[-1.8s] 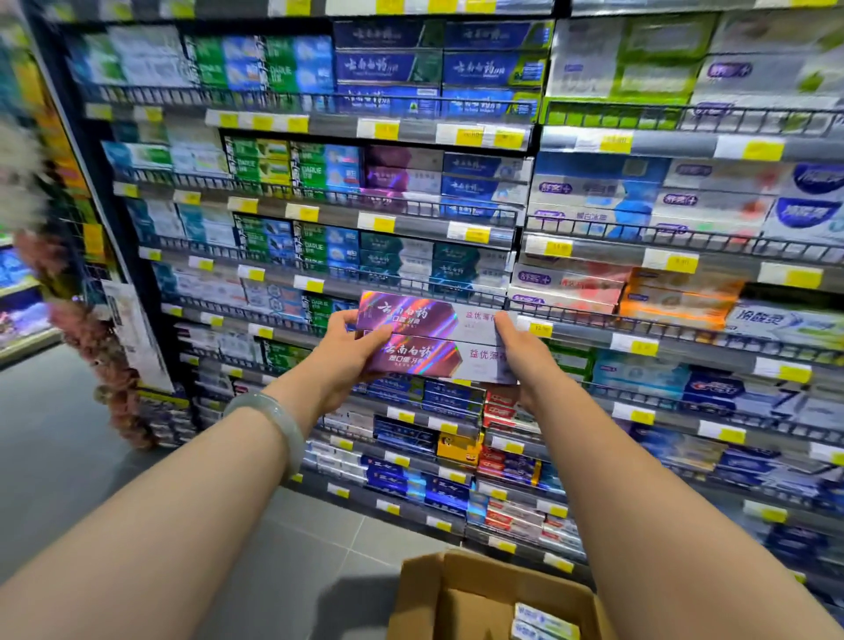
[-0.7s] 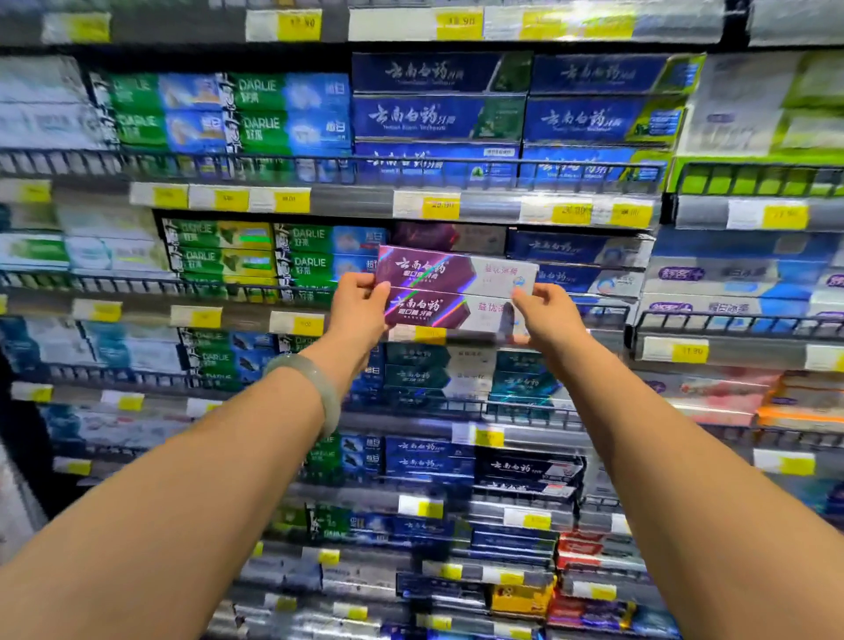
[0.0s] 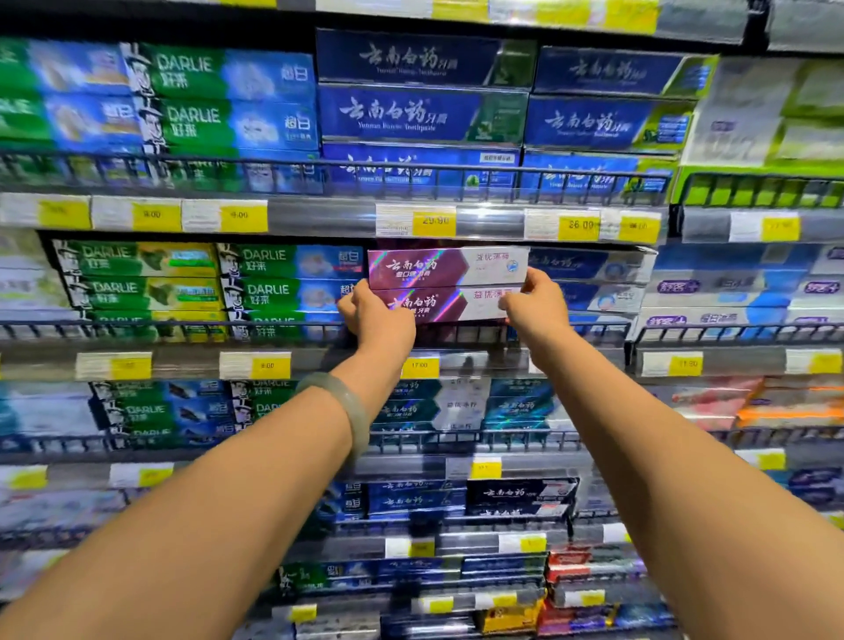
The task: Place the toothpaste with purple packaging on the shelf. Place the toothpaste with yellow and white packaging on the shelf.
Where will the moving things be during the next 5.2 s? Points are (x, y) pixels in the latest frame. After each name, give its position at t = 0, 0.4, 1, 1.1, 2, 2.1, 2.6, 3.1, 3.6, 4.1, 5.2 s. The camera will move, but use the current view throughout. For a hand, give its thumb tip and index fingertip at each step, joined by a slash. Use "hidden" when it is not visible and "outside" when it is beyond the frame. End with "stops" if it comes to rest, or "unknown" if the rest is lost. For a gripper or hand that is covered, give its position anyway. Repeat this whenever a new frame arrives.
left hand: (396, 315)/(379, 293) (394, 309)/(358, 269) (386, 319)/(360, 270) (388, 319)/(361, 270) (384, 318)/(360, 271) (382, 318)/(358, 273) (385, 319)/(357, 274) (385, 359)/(392, 340) (600, 571)/(607, 586) outside outside
right hand: (502, 300)/(499, 277) (494, 302)/(499, 294) (493, 298)/(500, 276) (496, 299)/(497, 278) (513, 307)/(501, 279) (515, 307)/(502, 279) (507, 304)/(494, 279) (543, 356)/(540, 334) (699, 621)/outside outside outside

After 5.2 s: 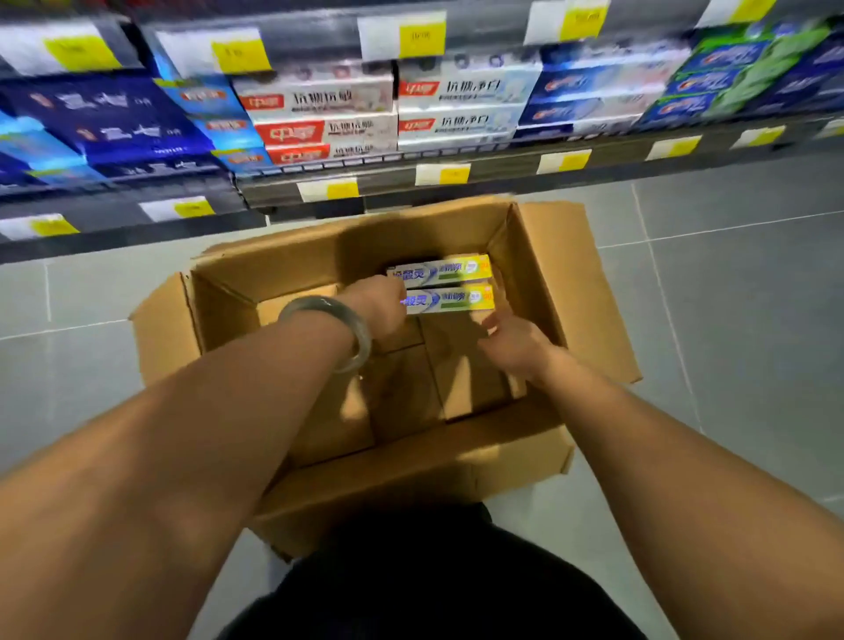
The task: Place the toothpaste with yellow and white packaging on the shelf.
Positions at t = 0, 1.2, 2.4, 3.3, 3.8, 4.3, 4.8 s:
yellow and white toothpaste box: (440, 271) (422, 301) hidden hidden hidden hidden hidden
yellow and white toothpaste box: (447, 300) (424, 337) hidden hidden hidden hidden hidden
right hand: (482, 339)/(481, 321) (463, 340)/(468, 321) unknown

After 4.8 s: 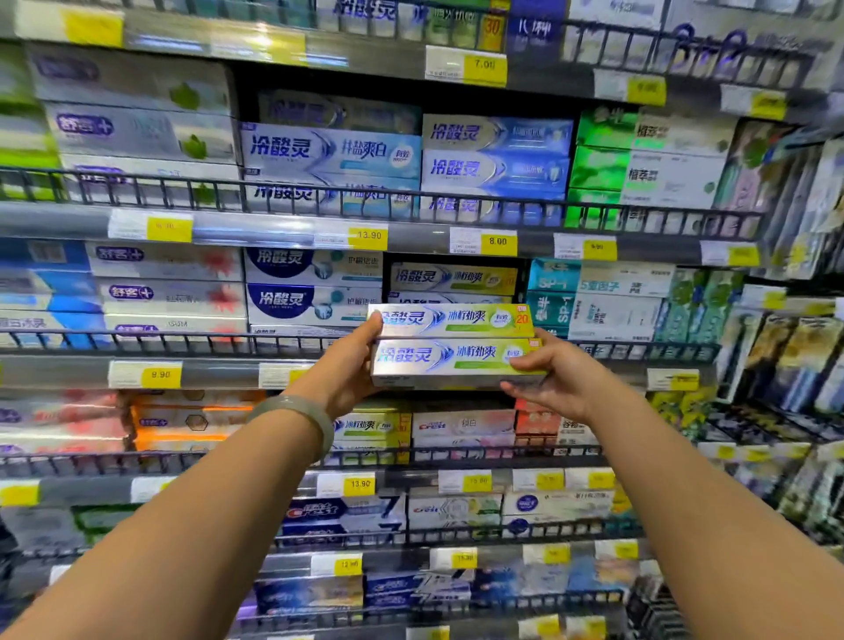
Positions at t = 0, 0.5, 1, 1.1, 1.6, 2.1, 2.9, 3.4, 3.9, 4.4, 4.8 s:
yellow and white toothpaste box: (451, 319) (487, 293) (480, 283) (480, 283) (475, 276) (467, 274) (467, 284) stops
yellow and white toothpaste box: (456, 358) (493, 331) (484, 319) (484, 318) (477, 312) (468, 309) stops
left hand: (384, 314)/(409, 333) (431, 297)/(436, 317) (423, 293)/(429, 308) (424, 291)/(431, 309) (411, 293)/(416, 297) (405, 298)/(404, 279) (415, 321)/(387, 296) (417, 326)/(377, 289) (417, 322)/(373, 285) (420, 338)/(396, 290) (418, 337)/(389, 287)
right hand: (511, 368)/(509, 330) (533, 321)/(529, 303) (527, 298)/(519, 301) (526, 300)/(519, 303) (522, 292)/(516, 292) (511, 292)/(509, 292) (512, 288)/(522, 295) (515, 301)/(527, 293) (506, 313)/(530, 278) (510, 318)/(527, 288) (522, 328)/(515, 308)

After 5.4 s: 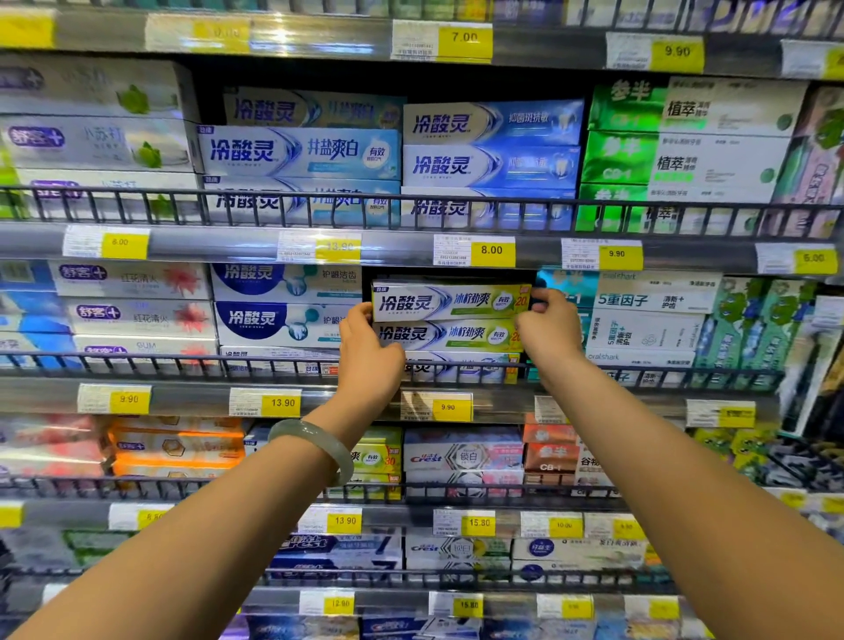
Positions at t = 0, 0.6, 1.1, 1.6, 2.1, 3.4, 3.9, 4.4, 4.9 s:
left hand: (392, 346)/(375, 303) (400, 342)/(384, 312) (402, 347)/(381, 309) (408, 341)/(389, 304) (558, 338)/(552, 271) (558, 349)/(546, 284) (348, 362)/(321, 308) (230, 352)/(210, 323) (239, 339)/(212, 314)
right hand: (517, 322)/(521, 292) (531, 330)/(528, 296) (540, 330)/(530, 303) (560, 328)/(553, 306) (685, 334)/(728, 307) (651, 343)/(677, 311) (456, 346)/(450, 329) (353, 348)/(362, 319) (338, 350)/(364, 313)

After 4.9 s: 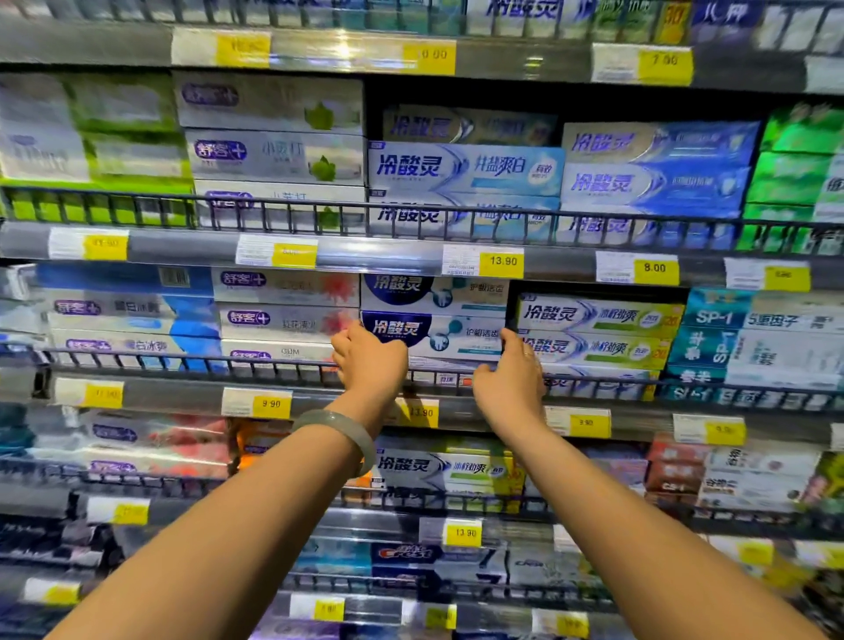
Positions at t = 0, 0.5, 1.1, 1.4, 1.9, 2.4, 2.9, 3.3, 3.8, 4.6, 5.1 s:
left hand: (391, 350)/(355, 323) (395, 351)/(371, 326) (351, 383)/(325, 351) (192, 422)/(208, 409) outside outside outside outside outside outside outside
right hand: (486, 363)/(505, 326) (476, 363)/(495, 323) (452, 373)/(455, 340) (333, 400)/(324, 390) (89, 488)/(61, 496) outside outside outside outside outside outside

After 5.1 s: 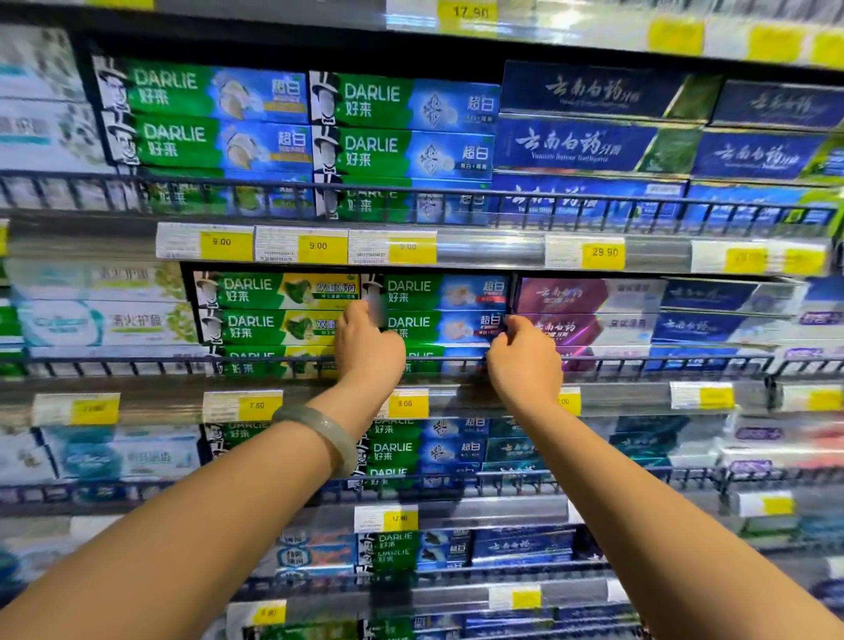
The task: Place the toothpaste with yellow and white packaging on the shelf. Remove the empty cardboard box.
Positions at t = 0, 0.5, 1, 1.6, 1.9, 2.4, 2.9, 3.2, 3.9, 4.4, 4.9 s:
left hand: (376, 341)/(369, 309) (371, 357)/(360, 326) (364, 353)/(361, 320) (371, 328)/(367, 295) (362, 327)/(361, 286) (369, 336)/(366, 289) (436, 363)/(440, 368) (515, 425)/(520, 432) outside outside outside
right hand: (507, 333)/(510, 313) (490, 336)/(500, 318) (494, 344)/(504, 325) (503, 331)/(510, 302) (494, 333)/(507, 304) (495, 333)/(506, 306) (540, 388)/(522, 380) (608, 458)/(596, 453) outside outside outside

